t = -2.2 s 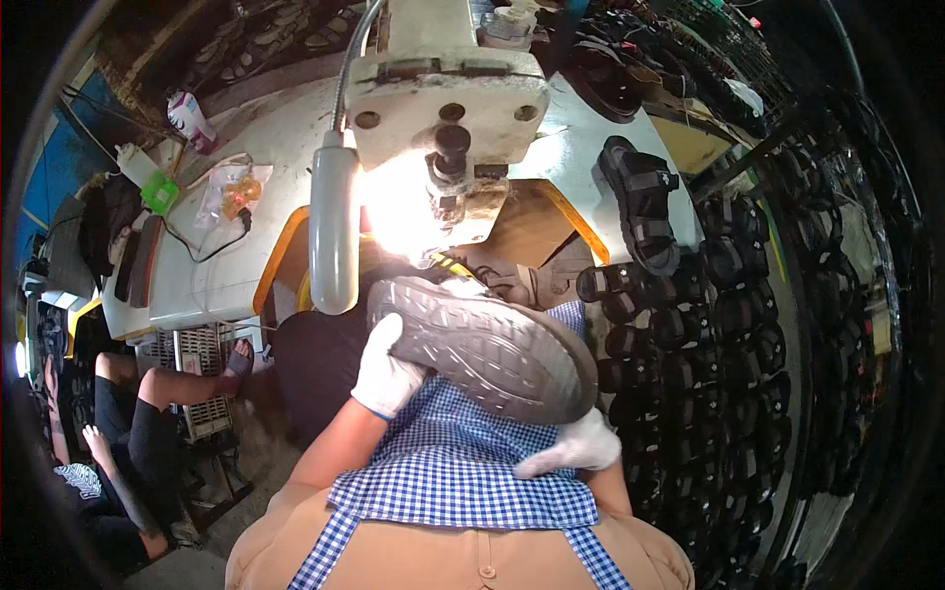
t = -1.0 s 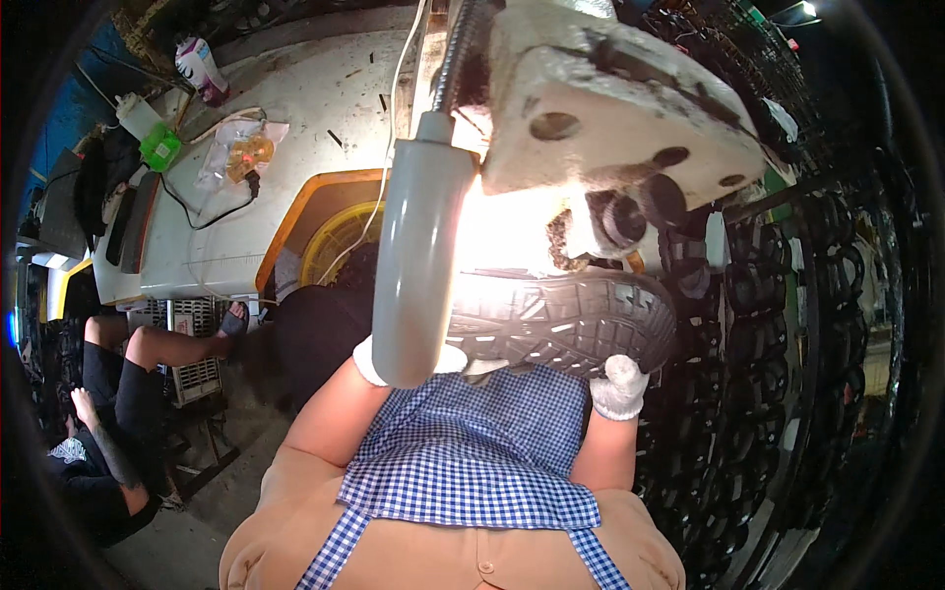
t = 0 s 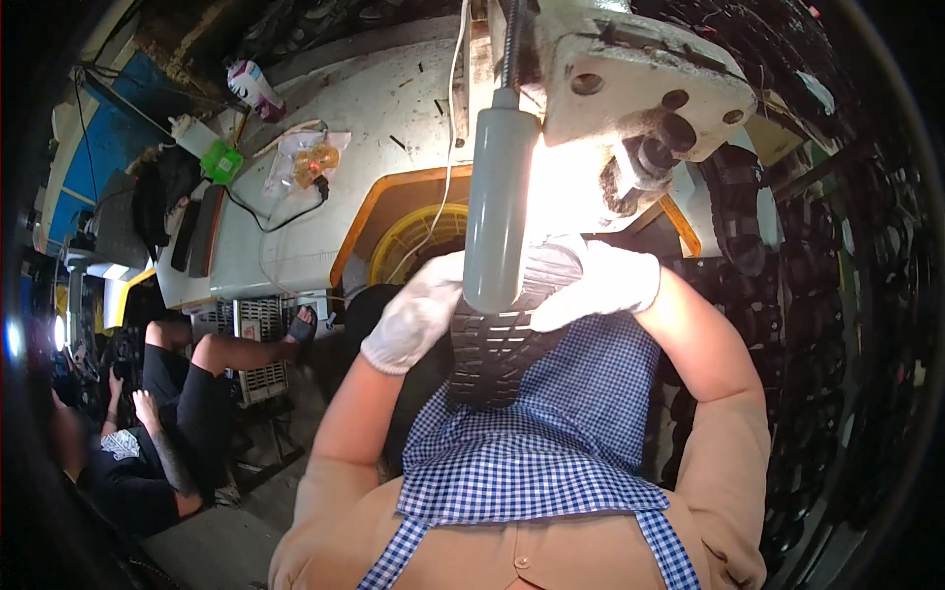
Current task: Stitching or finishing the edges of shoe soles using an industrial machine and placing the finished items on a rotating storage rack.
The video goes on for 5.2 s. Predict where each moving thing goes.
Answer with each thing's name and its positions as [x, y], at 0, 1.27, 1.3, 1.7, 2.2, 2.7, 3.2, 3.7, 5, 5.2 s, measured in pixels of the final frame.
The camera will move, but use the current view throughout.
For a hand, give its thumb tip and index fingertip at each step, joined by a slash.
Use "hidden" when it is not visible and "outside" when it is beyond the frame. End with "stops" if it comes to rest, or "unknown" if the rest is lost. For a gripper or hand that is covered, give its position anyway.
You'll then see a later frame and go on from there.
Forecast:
black strapped sandal: [509, 324] [588, 277] [585, 274] [577, 277] [489, 286] [545, 279] [585, 291] [758, 251] [686, 186] [686, 186]
black strapped sandal: [734, 206] [734, 206] [734, 206] [734, 206] [734, 206] [734, 206] [734, 206] [734, 206] [586, 355] [582, 370]
left hand: [434, 294]/[477, 236] [498, 267]/[497, 242] [491, 266]/[496, 242] [455, 277]/[464, 256] [331, 247]/[367, 235] [530, 312]/[511, 237] [526, 292]/[522, 257] [493, 330]/[494, 319] [469, 334]/[497, 295] [507, 437]/[557, 315]
right hand: [543, 322]/[508, 283] [693, 243]/[636, 213] [707, 237]/[648, 208] [697, 267]/[674, 228] [481, 327]/[488, 269] [549, 318]/[535, 253] [668, 317]/[678, 287] [734, 316]/[752, 302] [624, 423]/[640, 325] [654, 401]/[661, 330]

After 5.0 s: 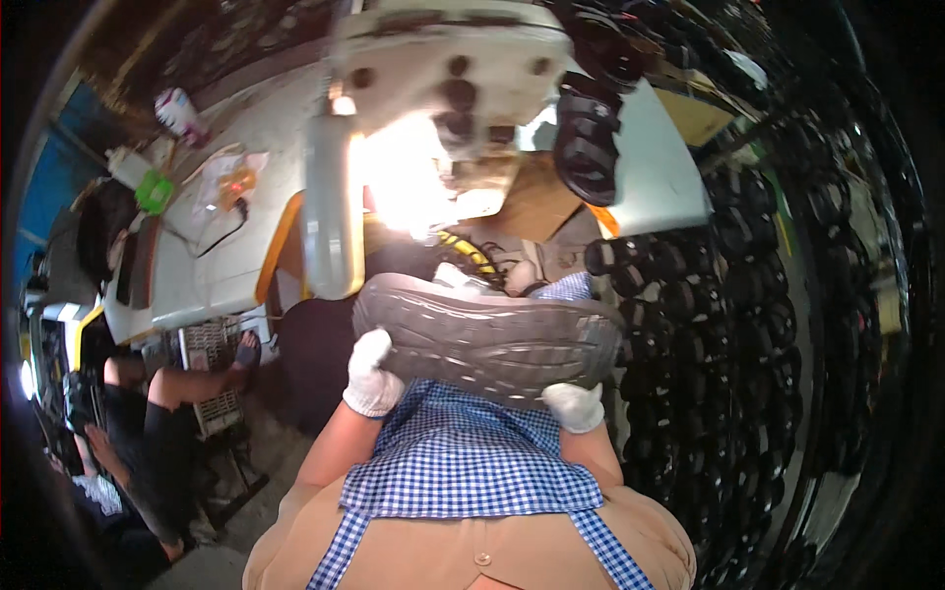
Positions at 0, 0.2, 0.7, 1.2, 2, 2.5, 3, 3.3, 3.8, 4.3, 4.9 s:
black strapped sandal: [487, 342] [490, 357] [554, 278] [553, 282] [419, 282] [390, 314] [451, 292] [473, 296] [463, 271] [497, 283] [404, 288]
left hand: [380, 335]/[409, 295] [420, 430]/[461, 307] [478, 328]/[489, 240] [481, 334]/[490, 260] [323, 319]/[339, 257] [282, 345]/[304, 293] [409, 280]/[402, 254] [409, 269]/[408, 241] [396, 274]/[399, 249] [374, 288]/[384, 265] [272, 300]/[293, 280]
right hand: [550, 409]/[556, 309] [583, 383]/[584, 313] [639, 306]/[640, 256] [651, 306]/[645, 248] [456, 315]/[464, 249] [439, 326]/[406, 273] [473, 306]/[503, 252] [480, 301]/[499, 258] [482, 273]/[458, 230] [592, 284]/[577, 248] [394, 325]/[392, 268]

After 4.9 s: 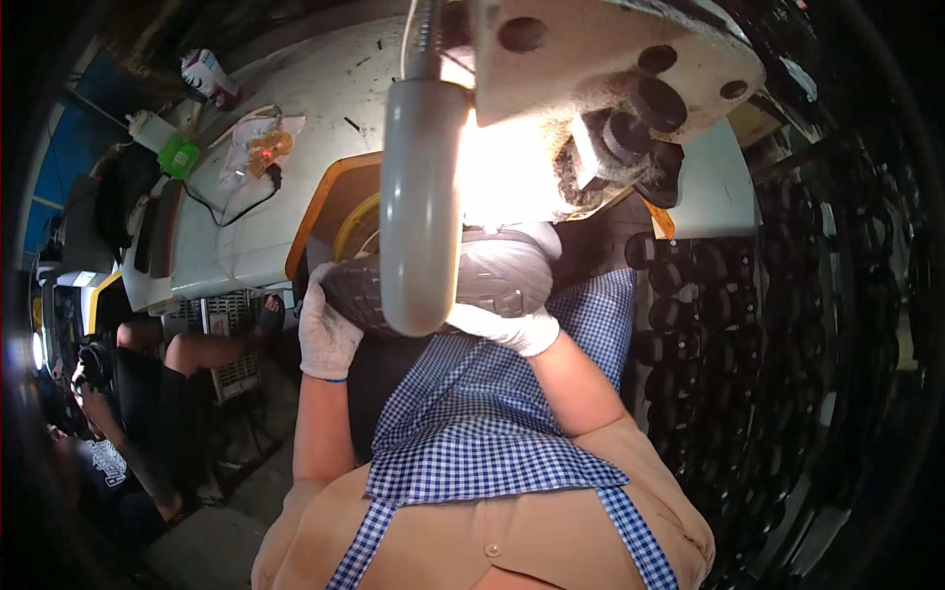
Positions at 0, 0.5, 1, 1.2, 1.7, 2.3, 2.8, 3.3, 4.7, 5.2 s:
black strapped sandal: [663, 174] [663, 174] [663, 174] [663, 174] [663, 174] [709, 210] [805, 564] [825, 534] [819, 541] hidden
black strapped sandal: [461, 280] [521, 267] [584, 283] [565, 320] [744, 196] [722, 222] outside [808, 560] [804, 572] hidden
black strapped sandal: hidden hidden hidden hidden hidden [859, 433] [859, 433] [859, 433] [866, 434] [785, 332]
black strapped sandal: hidden hidden hidden hidden hidden [846, 479] [846, 479] [846, 479] [853, 485] [863, 406]
left hand: [309, 279]/[333, 258] [510, 289]/[497, 230] [458, 266]/[495, 250] [473, 277]/[525, 255] [490, 312]/[498, 308] [465, 308]/[469, 301] [549, 292]/[554, 295] [565, 301]/[567, 308] [472, 330]/[481, 310] [502, 336]/[504, 315]
right hand: [443, 317]/[445, 254] [522, 307]/[515, 235] [686, 298]/[694, 258] [636, 365]/[629, 343] [718, 222]/[710, 246] [676, 255]/[687, 263] [757, 575]/[754, 583] [789, 565]/[788, 571] [853, 471]/[856, 470] [770, 396]/[797, 383]

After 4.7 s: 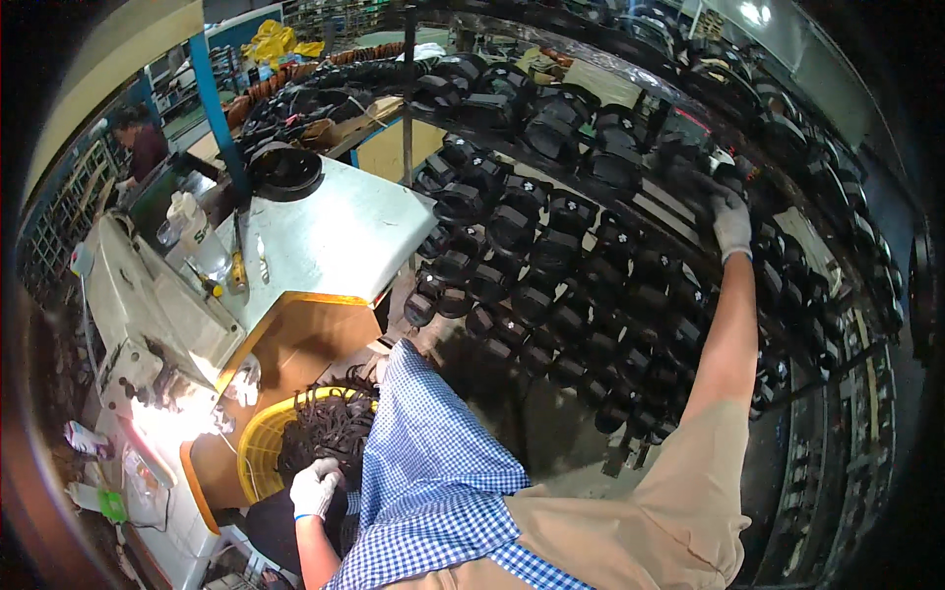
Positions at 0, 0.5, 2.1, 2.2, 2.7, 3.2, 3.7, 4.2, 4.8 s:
black strapped sandal: [682, 170] [417, 279] [306, 453] [311, 425] [301, 409] [248, 461] [259, 480] [266, 468] [257, 435]
black strapped sandal: [727, 199] [468, 236] [215, 337] stops
left hand: [337, 480]/[333, 463] [343, 468]/[335, 454] [301, 502]/[269, 443] [301, 478]/[279, 425] [299, 471]/[268, 416] [245, 511]/[226, 465] [222, 511]/[221, 474] [244, 459]/[243, 442] [257, 445]/[242, 433]
right hand: [713, 195]/[717, 190] [471, 318]/[476, 284] [387, 415]/[363, 390] [400, 386]/[376, 364] [394, 377]/[375, 330] [303, 443]/[282, 394] [275, 465]/[254, 447] [289, 452]/[278, 417] [263, 406]/[242, 396]

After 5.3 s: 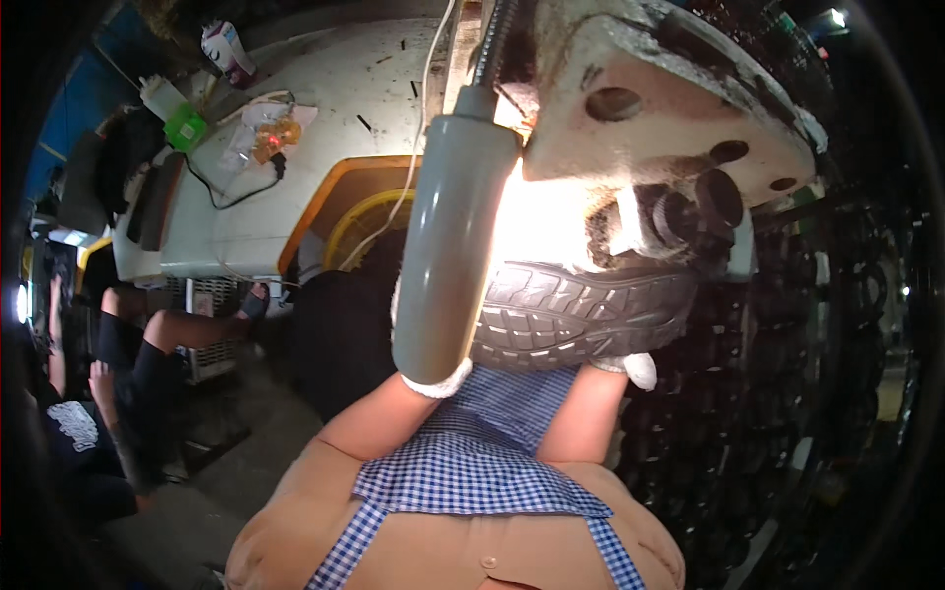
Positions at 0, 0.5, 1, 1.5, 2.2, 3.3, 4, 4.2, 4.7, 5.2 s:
black strapped sandal: [561, 313] [498, 313] [475, 303] [553, 304] [672, 165] [687, 205] stops
black strapped sandal: [712, 248] [712, 248] [712, 248] [712, 248] [712, 248] [556, 409] [609, 317] [595, 325] [497, 306] [440, 336]
left hand: [431, 282]/[444, 260] [341, 231]/[389, 213] [354, 271]/[360, 249] [508, 308]/[496, 254] [486, 329]/[489, 316] [421, 379]/[477, 307] [536, 369]/[569, 264] [496, 378]/[527, 285] [367, 327]/[395, 242] [308, 348]/[344, 283]
right hand: [672, 288]/[617, 241] [528, 332]/[527, 263] [476, 334]/[482, 262] [586, 331]/[613, 283] [653, 231]/[663, 203] [597, 414]/[608, 341] [672, 359]/[674, 303] [664, 368]/[674, 308] [532, 345]/[557, 271] [473, 359]/[454, 280]

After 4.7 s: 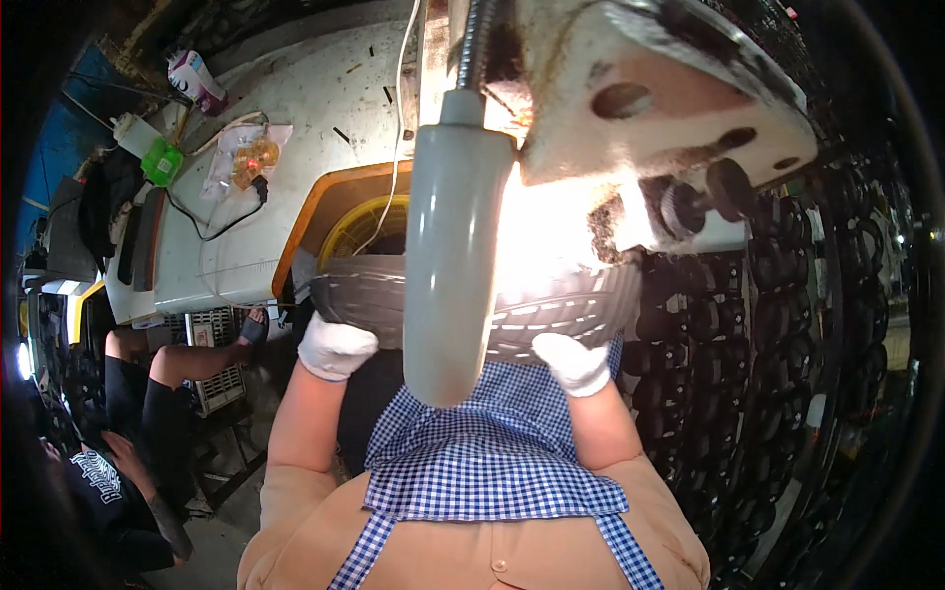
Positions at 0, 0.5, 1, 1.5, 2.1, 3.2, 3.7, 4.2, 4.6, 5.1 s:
black strapped sandal: [678, 185] [678, 185] [678, 185] [678, 185] [678, 185] [678, 185] [678, 185] [678, 185] [678, 185] [702, 277]
black strapped sandal: [495, 310] [431, 325] [499, 297] [479, 298] [566, 317] [537, 273] [565, 299] [623, 289] [690, 171] [690, 248]
left hand: [364, 341]/[384, 252] [308, 368]/[337, 297] [443, 296]/[436, 261] [464, 290]/[456, 246] [434, 282]/[449, 255] [508, 320]/[494, 250] [481, 300]/[488, 260] [481, 318]/[501, 296] [451, 336]/[456, 326] [449, 324]/[455, 317]
right hand: [534, 341]/[550, 263] [475, 361]/[447, 283] [516, 317]/[541, 241] [526, 314]/[527, 257] [674, 298]/[637, 243] [527, 324]/[522, 275] [676, 314]/[678, 281] [651, 372]/[653, 360] [645, 187]/[673, 196] [657, 306]/[671, 301]

